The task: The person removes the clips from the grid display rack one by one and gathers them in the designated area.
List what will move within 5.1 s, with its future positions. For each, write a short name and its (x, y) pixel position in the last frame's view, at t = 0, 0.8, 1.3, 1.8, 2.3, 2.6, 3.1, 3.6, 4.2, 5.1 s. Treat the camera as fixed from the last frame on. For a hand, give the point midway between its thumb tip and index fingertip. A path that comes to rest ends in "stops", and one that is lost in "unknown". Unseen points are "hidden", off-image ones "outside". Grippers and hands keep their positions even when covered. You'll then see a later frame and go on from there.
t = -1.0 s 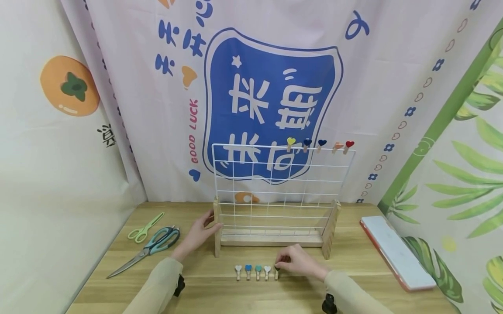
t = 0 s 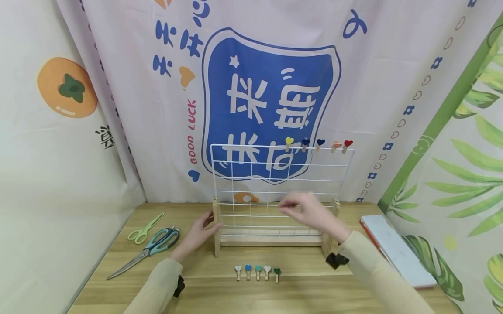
yellow heart clip: (288, 143) (288, 143) (288, 144) (289, 143) (290, 181) (285, 228) (286, 260) (285, 272) stops
right hand: (272, 210) (282, 140) (281, 143) (283, 140) (282, 183) (277, 225) (277, 258) (277, 266) (278, 266) (292, 185)

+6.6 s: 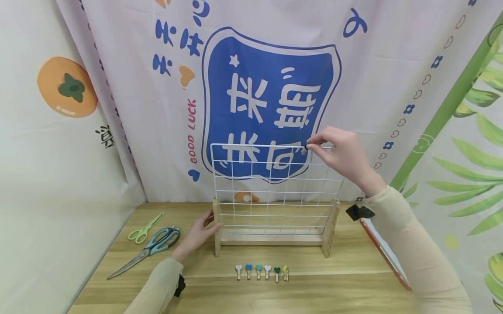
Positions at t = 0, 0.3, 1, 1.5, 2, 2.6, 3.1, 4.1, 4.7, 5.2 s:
navy blue heart clip: (307, 147) (302, 178) (295, 246) (295, 268) (294, 272) stops
navy blue heart clip: (320, 143) (320, 143) (320, 143) (320, 143) (320, 143) (320, 143) (319, 143) (320, 143) (311, 187) (301, 246)
right hand: (302, 146) (296, 177) (287, 244) (286, 262) (285, 266) (290, 240) (316, 148) (313, 141) (304, 187) (293, 244)

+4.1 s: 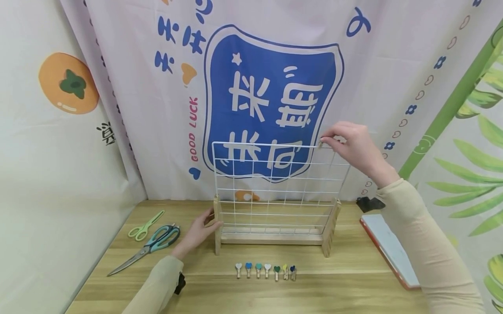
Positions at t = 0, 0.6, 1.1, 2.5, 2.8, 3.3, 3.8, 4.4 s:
navy blue heart clip: (321, 143) (312, 187) (302, 245) (301, 272) stops
right hand: (315, 141) (305, 186) (293, 244) (297, 249) (308, 209) (335, 146) (330, 144) (331, 140)

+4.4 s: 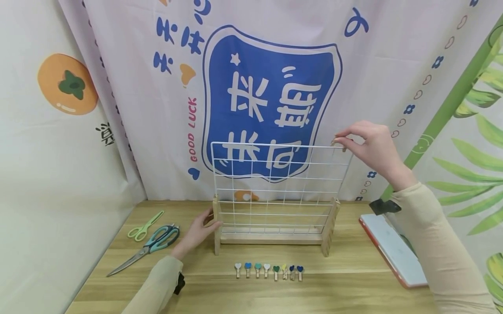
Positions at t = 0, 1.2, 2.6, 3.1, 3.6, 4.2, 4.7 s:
orange heart clip: (334, 142) (312, 261) (307, 272) stops
right hand: (329, 140) (303, 258) (299, 260) (328, 187) (345, 140) (342, 141) (344, 149)

